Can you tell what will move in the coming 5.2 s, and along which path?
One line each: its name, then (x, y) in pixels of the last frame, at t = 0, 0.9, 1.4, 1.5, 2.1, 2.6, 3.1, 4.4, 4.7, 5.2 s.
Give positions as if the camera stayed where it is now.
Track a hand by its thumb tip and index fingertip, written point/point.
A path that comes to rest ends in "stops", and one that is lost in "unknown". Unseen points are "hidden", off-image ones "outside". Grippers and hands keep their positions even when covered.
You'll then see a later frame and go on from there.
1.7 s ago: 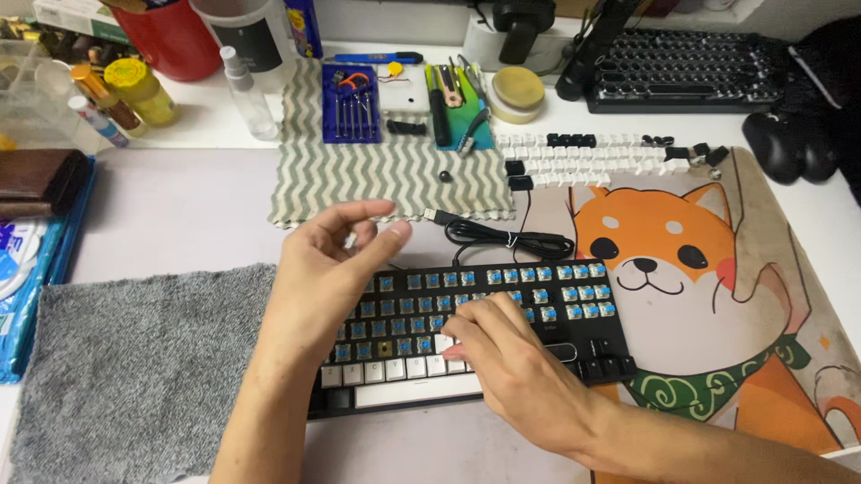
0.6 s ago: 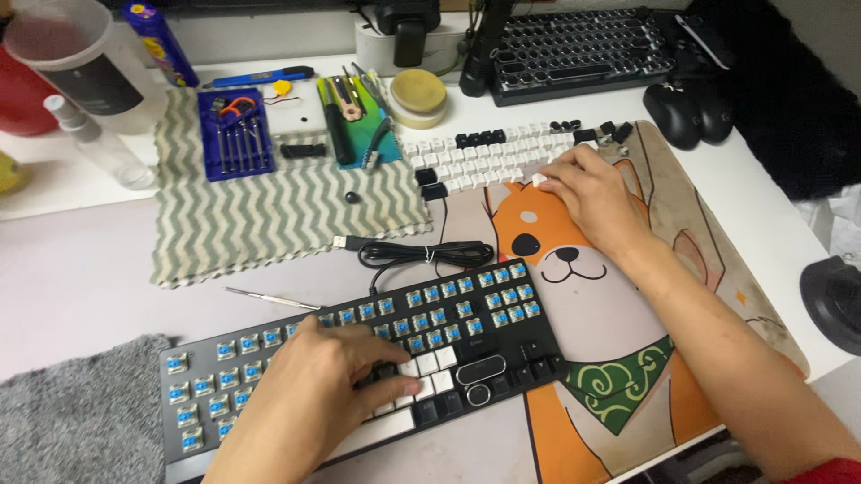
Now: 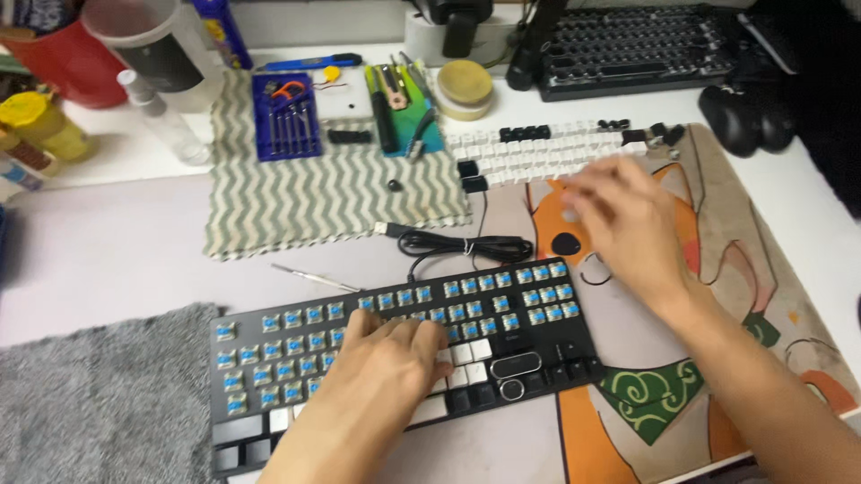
white keycap: (443, 356) (416, 309) (410, 298) (411, 295) (605, 226) (594, 230) (605, 166) hidden hidden hidden
white keycap: (461, 354) (455, 357) (453, 344) (473, 316) (554, 262) (605, 228) (618, 163) hidden hidden hidden
left hand: (451, 368)/(427, 365) (420, 327)/(404, 306) (409, 315)/(398, 292) (412, 313)/(399, 295) (571, 233)/(581, 234) (560, 254)/(541, 234) (347, 258)/(359, 269) (424, 327)/(444, 319) (477, 361)/(462, 339) (479, 354)/(454, 360)
right hand: (566, 200)/(562, 192) (479, 370)/(459, 350) (470, 360)/(451, 344) (481, 331)/(473, 304) (614, 233)/(609, 218) (588, 241)/(585, 218) (599, 175)/(609, 149) (479, 363)/(466, 333) (481, 352)/(473, 333) (508, 339)/(493, 327)

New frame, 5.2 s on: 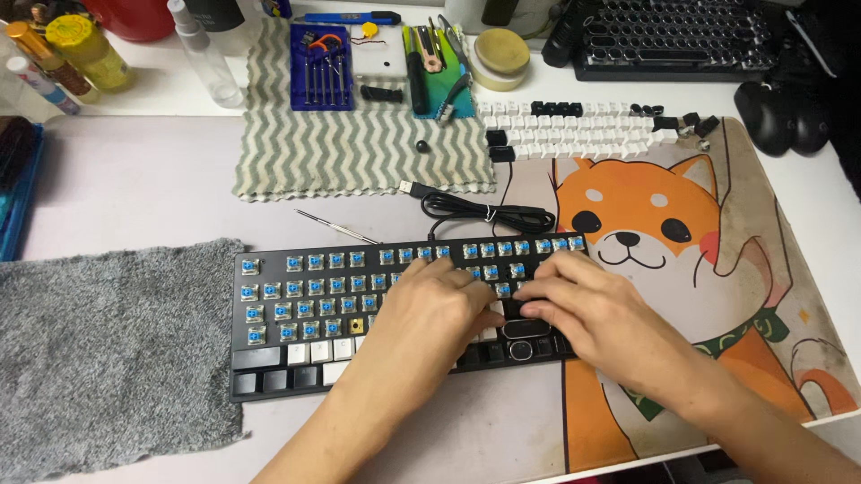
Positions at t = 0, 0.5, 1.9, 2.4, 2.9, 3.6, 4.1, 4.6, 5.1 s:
white keycap: (495, 309) (498, 311) (503, 302) (496, 279) (589, 275) (641, 250) (661, 165) (656, 154) hidden
black Enter keycap: (519, 308) (526, 308) hidden (572, 247) (678, 250) (702, 234) (691, 164) (687, 152) (658, 142)
left hand: (499, 318)/(474, 320) (504, 310)/(478, 313) (513, 313)/(492, 306) (496, 297)/(481, 279) (597, 284)/(575, 275) (624, 243)/(615, 220) (351, 230)/(345, 225) (206, 226)/(224, 217) (318, 237)/(329, 193)
right hand: (530, 306)/(515, 293) (526, 321)/(519, 302) (505, 320)/(541, 311) (561, 268)/(553, 250) (679, 257)/(668, 239) (646, 266)/(653, 236) (659, 170)/(674, 158) (651, 154)/(677, 147) (647, 153)/(670, 146)

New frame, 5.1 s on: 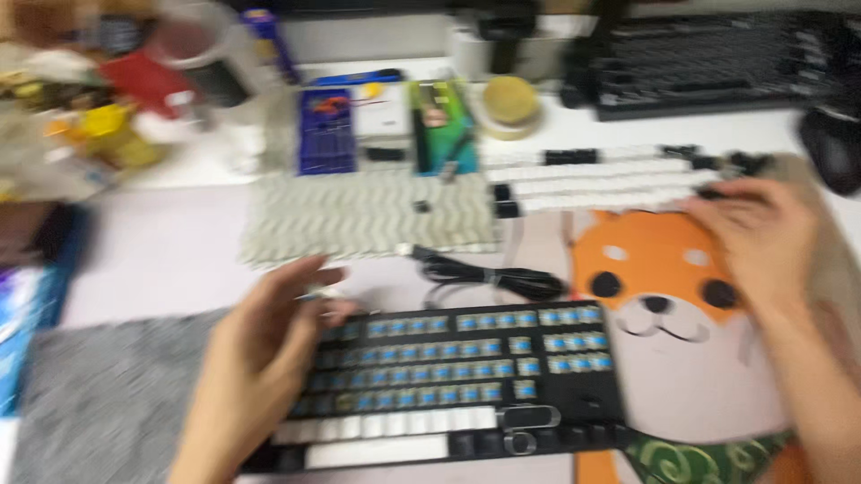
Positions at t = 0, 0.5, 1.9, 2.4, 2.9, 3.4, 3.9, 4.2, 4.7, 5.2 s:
black Enter keycap: (708, 192) hidden (726, 197) stops
black Shift keycap: (255, 431) (255, 431) (260, 423) (240, 434) (242, 393) (528, 254) (524, 228) stops
white keycap: (297, 424) (297, 424) (295, 421) (261, 437) (581, 302) (632, 260) (622, 248) (615, 260) (543, 316) (513, 300)
blue keyboard switch: (323, 294) hidden (333, 230) stops
blue keyboard switch: hidden hidden hidden hidden (583, 326) (633, 282) (626, 270) (619, 280) (525, 317) (461, 327)
left hand: (316, 309)/(329, 264) (323, 261)/(333, 241) (260, 440)/(253, 419) (237, 446)/(234, 430) (236, 411)/(235, 392) (532, 266)/(518, 249) (519, 235)/(512, 214) (544, 264)/(542, 234) (535, 330)/(541, 314) (487, 332)/(469, 318)
right hand: (695, 203)/(724, 195) (624, 254)/(629, 254) (295, 431)/(281, 426) (247, 463)/(245, 448) (592, 311)/(568, 297) (653, 266)/(627, 259) (638, 258)/(623, 245) (635, 272)/(614, 257) (556, 308)/(541, 290) (525, 324)/(524, 261)

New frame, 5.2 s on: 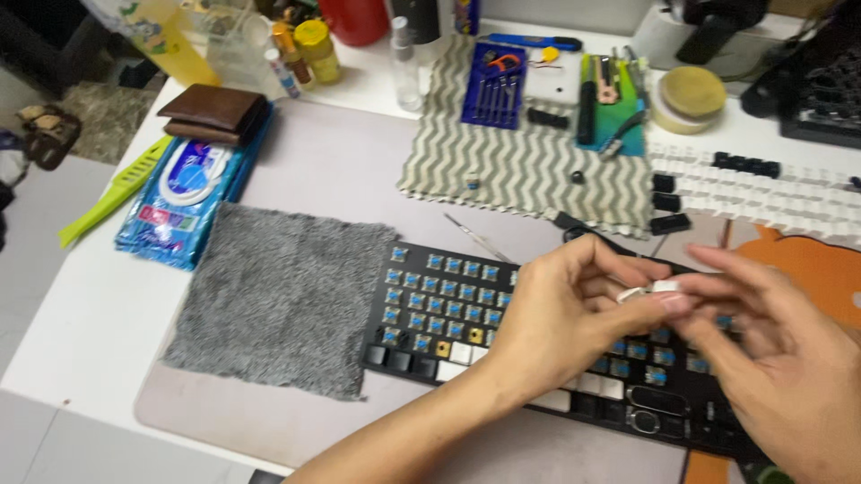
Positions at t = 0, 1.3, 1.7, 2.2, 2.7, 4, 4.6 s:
black Shift keycap: (670, 223) (670, 223) (670, 223) (670, 223) (670, 223) (693, 226) (692, 223)
white keycap: (665, 286) hidden hidden (642, 242) (747, 265) (726, 242) (730, 228)
blue keyboard switch: (632, 294) (457, 181) (504, 205) (517, 217) (528, 229) stops
left hand: (678, 303)/(643, 288) (457, 185)/(457, 167) (511, 215)/(514, 182) (551, 219)/(566, 191) (605, 264)/(605, 257) (684, 250)/(689, 226) (676, 228)/(695, 216)
right hand: (683, 311)/(698, 249) (505, 238)/(494, 222) (523, 212)/(526, 194) (642, 254)/(629, 222) (768, 270)/(743, 252) (735, 246)/(733, 229) (745, 241)/(736, 229)

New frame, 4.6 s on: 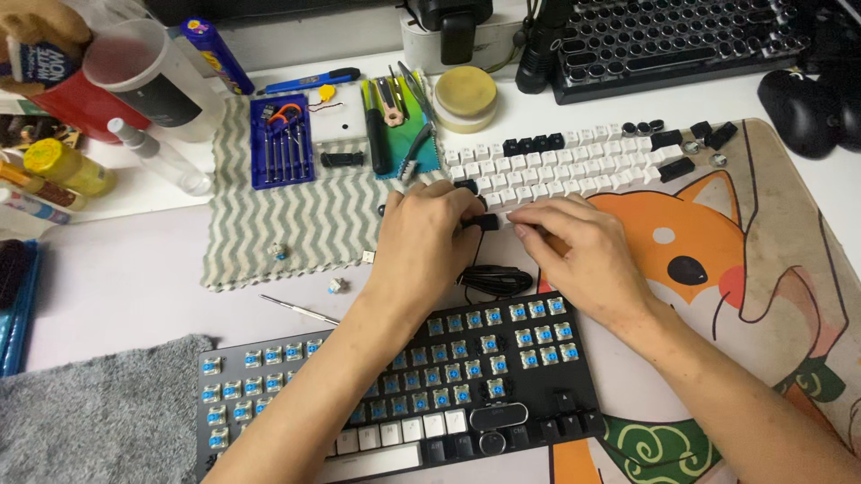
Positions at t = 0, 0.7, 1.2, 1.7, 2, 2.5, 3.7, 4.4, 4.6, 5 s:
white keycap: (297, 445) (297, 445) (297, 445) (297, 445) (297, 445) (295, 442) (521, 285) (473, 362) (472, 362) (579, 219)
blue keyboard switch: hidden hidden hidden hidden hidden hidden (530, 304) (447, 401) (428, 421) (305, 276)
left hand: (468, 232)/(477, 216) (338, 389)/(341, 380) (200, 472)/(202, 458) outside/(233, 474) outside outside (292, 483)/(280, 477) (427, 444)/(422, 419) (402, 458)/(393, 441) (293, 307)/(288, 287)
right hand: (522, 227)/(508, 221) (533, 245)/(523, 224) (522, 225)/(515, 210) (514, 240)/(515, 235) outside/(293, 468) (273, 477)/(266, 450) (527, 309)/(505, 287) (471, 395)/(470, 360) (470, 395)/(467, 355) (576, 227)/(578, 213)

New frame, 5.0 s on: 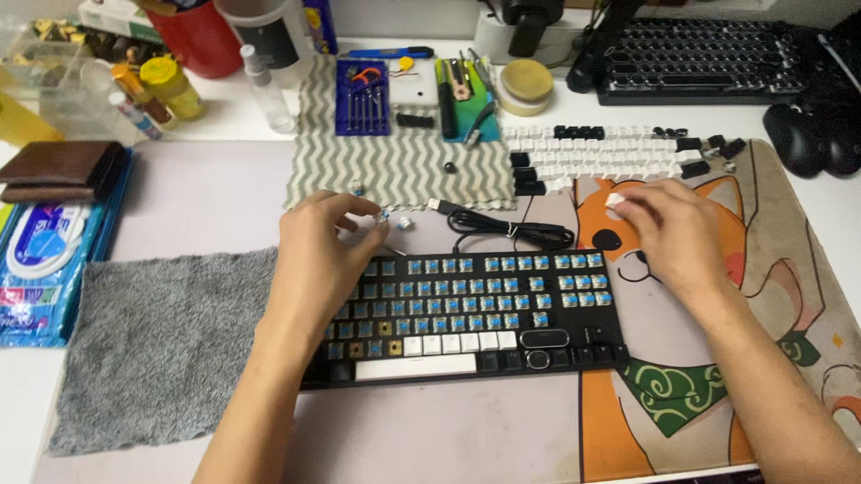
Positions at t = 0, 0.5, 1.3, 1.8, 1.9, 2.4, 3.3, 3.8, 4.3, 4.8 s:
white keycap: (615, 202) (580, 184) hidden hidden hidden hidden hidden hidden hidden hidden
white keycap: (413, 346) (413, 346) (413, 346) (413, 346) (413, 346) (410, 340) (413, 347) (540, 272) (583, 220) (611, 186)
white keycap: (432, 344) (432, 344) (432, 344) (432, 344) (432, 344) (430, 339) (443, 317) (651, 230) (640, 200) (626, 187)
left hand: (383, 231)/(379, 215) (363, 240)/(359, 219) (360, 335)/(365, 326) (408, 349)/(401, 332) (416, 350)/(406, 332) (417, 348)/(410, 343) (416, 354)/(412, 336) (547, 281)/(536, 262) (605, 199)/(610, 179) (571, 200)/(578, 173)
right hand: (615, 204)/(617, 194) (587, 187)/(585, 175) (572, 207)/(555, 196) (582, 197)/(577, 190) (584, 195)/(581, 189) (430, 353)/(428, 325) (455, 318)/(447, 304) (655, 231)/(651, 224) (647, 201)/(643, 188) (632, 191)/(628, 178)

